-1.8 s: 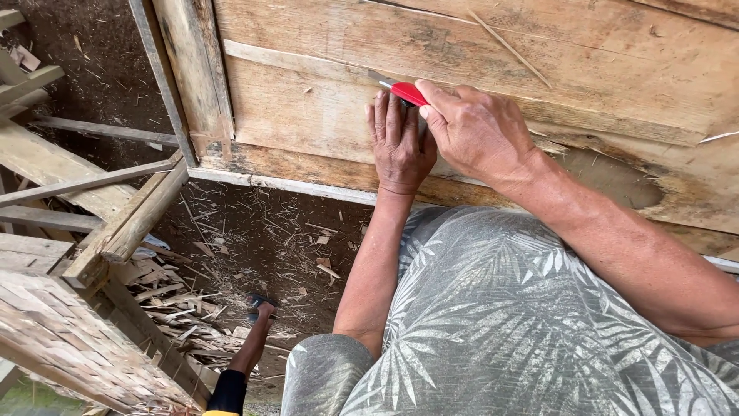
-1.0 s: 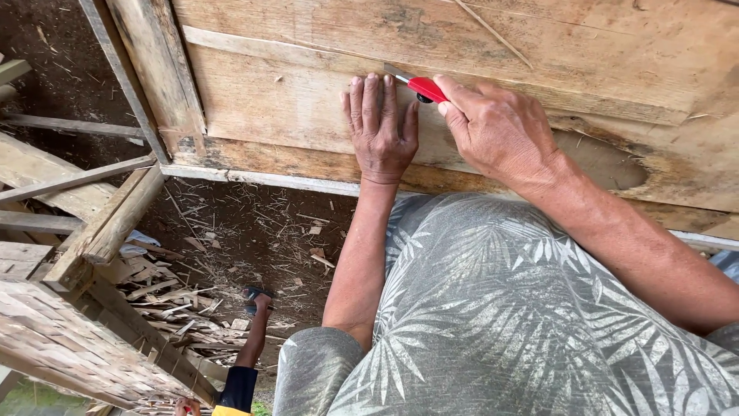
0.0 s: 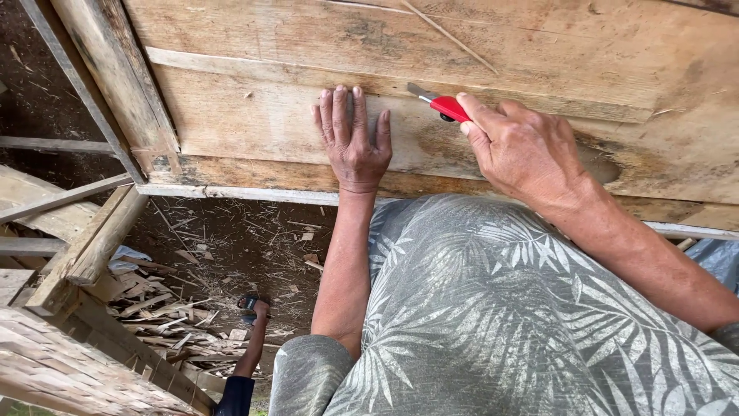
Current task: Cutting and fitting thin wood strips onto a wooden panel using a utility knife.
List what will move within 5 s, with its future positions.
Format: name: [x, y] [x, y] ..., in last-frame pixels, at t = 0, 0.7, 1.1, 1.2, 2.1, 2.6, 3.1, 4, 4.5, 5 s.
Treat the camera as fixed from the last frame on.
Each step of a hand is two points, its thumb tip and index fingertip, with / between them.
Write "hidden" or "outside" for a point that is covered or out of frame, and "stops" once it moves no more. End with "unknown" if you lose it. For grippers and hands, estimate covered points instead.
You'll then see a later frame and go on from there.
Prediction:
red utility knife: [448, 107] [453, 104] [467, 105] [469, 106] [512, 114] [543, 118] [571, 124] [630, 135] [655, 140] [680, 146]
left hand: [387, 111]/[359, 89] [403, 92]/[337, 67] [404, 92]/[337, 68] [403, 92]/[337, 68] [403, 91]/[336, 66] [405, 92]/[335, 69] [406, 95]/[336, 71] [397, 91]/[335, 72] stops
right hand: [469, 128]/[458, 94] [470, 124]/[469, 110] [486, 123]/[476, 94] [488, 123]/[478, 97] [532, 136]/[521, 102] [564, 138]/[552, 107] [596, 145]/[584, 115] [651, 154]/[649, 123] [674, 161]/[671, 130] [701, 167]/[698, 138]

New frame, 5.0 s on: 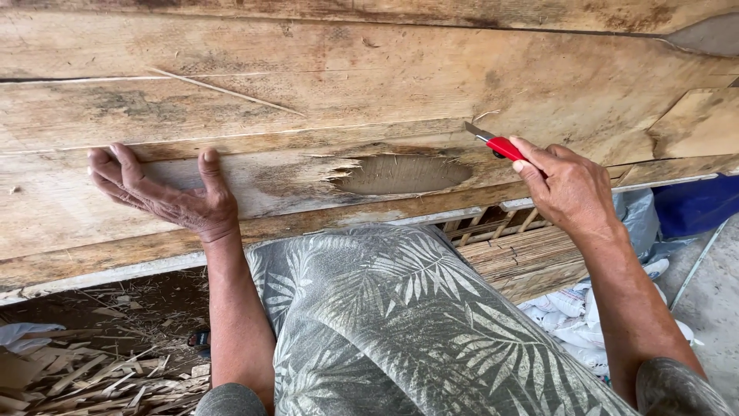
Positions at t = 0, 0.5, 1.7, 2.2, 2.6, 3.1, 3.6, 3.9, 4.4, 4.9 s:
red utility knife: [503, 147] [531, 152] [375, 227] [564, 172] [611, 195] [545, 217] [659, 86] outside outside outside
long narrow wood veneer strip: [214, 146] [181, 152] [122, 212] [45, 305] [76, 283] [225, 164] outside outside outside outside
long thin wood sliver: hidden hidden hidden [504, 165] [593, 122] [608, 113] stops
left hand: [206, 151]/[114, 146] [200, 150]/[103, 152] [318, 249]/[316, 235] [256, 280]/[267, 266] [230, 254]/[248, 249] [329, 183]/[331, 185] [89, 11]/outside outside outside outside
right hand: [521, 165]/[517, 137] [522, 158]/[521, 146] [374, 257]/[377, 246] [520, 193]/[531, 180] [572, 199]/[579, 193] [507, 219]/[511, 217] [589, 77]/[609, 89] outside outside outside

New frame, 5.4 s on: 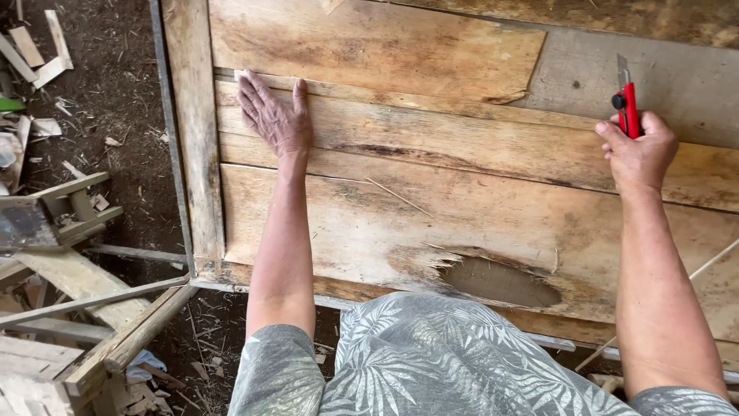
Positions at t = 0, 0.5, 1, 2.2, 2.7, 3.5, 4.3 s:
red utility knife: [627, 107] [640, 113] [629, 103] [593, 108] [545, 74] [542, 77] [509, 115]
long narrow wood veneer strip: [427, 105] [444, 110] [435, 110] [415, 105] [420, 106] [413, 103] [409, 101]
left hand: [302, 80]/[246, 73] [289, 84]/[239, 78] [275, 81]/[232, 78] [282, 80]/[244, 66] [280, 80]/[242, 66] [321, 37]/outside [323, 30]/outside
right hand: [597, 122]/[613, 120] [616, 129]/[622, 127] [602, 128]/[609, 129] [566, 117]/[584, 109] [521, 97]/[535, 94] [516, 98]/[530, 95] [497, 116]/[513, 109]

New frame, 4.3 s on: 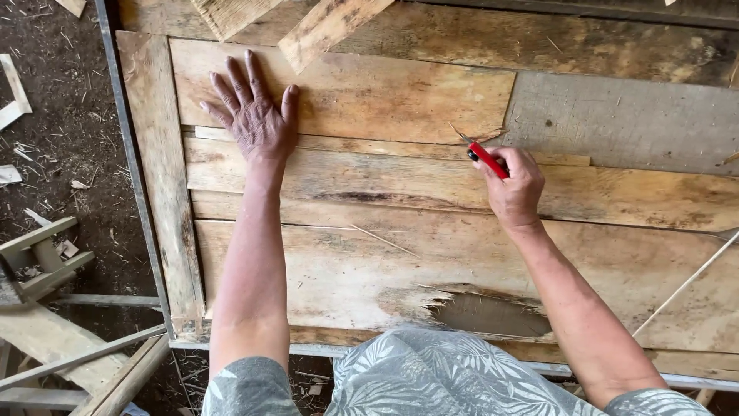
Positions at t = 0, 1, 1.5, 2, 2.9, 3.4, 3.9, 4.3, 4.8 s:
red utility knife: [486, 159] [466, 147] [470, 146] [529, 163] [528, 148] [514, 135] [512, 140] [510, 140] [503, 128]
short wide orange-brown veneer sheet: [343, 95] [338, 96] [344, 96] [340, 94] [338, 97] [339, 104] [335, 98] stops
left hand: [294, 86]/[246, 55] [316, 121]/[255, 62] [295, 133]/[229, 89] [288, 122]/[236, 86] [285, 123]/[231, 87] [280, 119]/[233, 85] [298, 137]/[230, 86] stops
right hand: [474, 160]/[489, 154] [452, 157]/[471, 149] [455, 156]/[477, 150] [517, 166]/[533, 160] [517, 166]/[533, 149] [504, 156]/[523, 144] [499, 157]/[516, 148] [497, 152]/[514, 144] [488, 137]/[510, 138]

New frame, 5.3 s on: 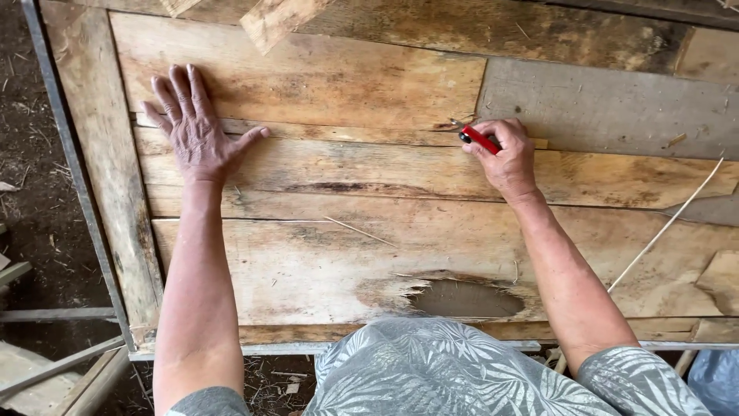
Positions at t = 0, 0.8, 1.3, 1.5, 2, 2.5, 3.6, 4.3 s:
red utility knife: [479, 139] [429, 134] [383, 137] [386, 144] [367, 182] [367, 179] [287, 216] [301, 201]
short wide orange-brown veneer sheet: [300, 79] [310, 81] [306, 75] [305, 78] [311, 95] stops
left hand: [272, 131]/[187, 68] [240, 113]/[194, 66] [224, 120]/[196, 71] [221, 123]/[197, 76] [222, 123]/[190, 93] [223, 129]/[185, 114] [202, 221]/[159, 216] [216, 211]/[189, 198]
right hand: [461, 145]/[476, 136] [419, 147]/[429, 139] [379, 153]/[388, 145] [383, 156]/[385, 144] [361, 190]/[362, 172] [363, 190]/[365, 169] [303, 225]/[278, 209] [313, 209]/[306, 204]

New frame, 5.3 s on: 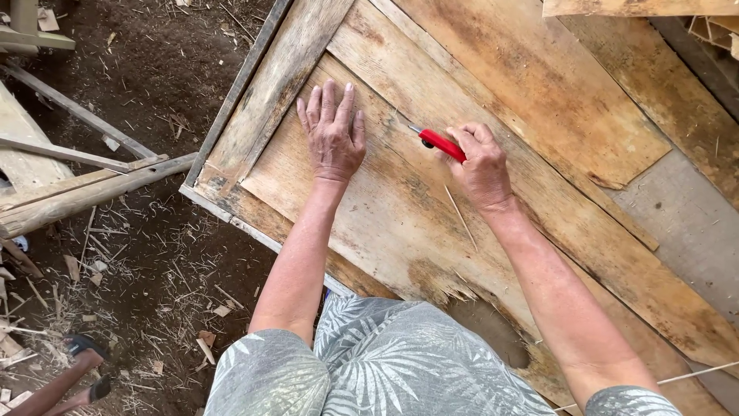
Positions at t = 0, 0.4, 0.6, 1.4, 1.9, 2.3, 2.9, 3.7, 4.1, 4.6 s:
red utility knife: [441, 144] [420, 153] [417, 154] [425, 146] [435, 138] [428, 143] [435, 138] [443, 153] [400, 263] [430, 260]
left hand: [361, 113]/[352, 86] [361, 113]/[352, 86] [361, 113]/[352, 86] [358, 113]/[353, 80] [357, 119]/[355, 83] [345, 115]/[327, 88] [351, 191]/[302, 167] [358, 192]/[311, 165] [355, 198]/[309, 167] [300, 216]/[297, 182]
right hand: [438, 151]/[445, 133] [447, 157]/[447, 152] [447, 160]/[447, 156] [438, 154]/[439, 147] [443, 147]/[439, 136] [438, 150]/[427, 130] [438, 139]/[434, 123] [443, 154]/[444, 141] [392, 267]/[398, 262] [419, 266]/[433, 265]

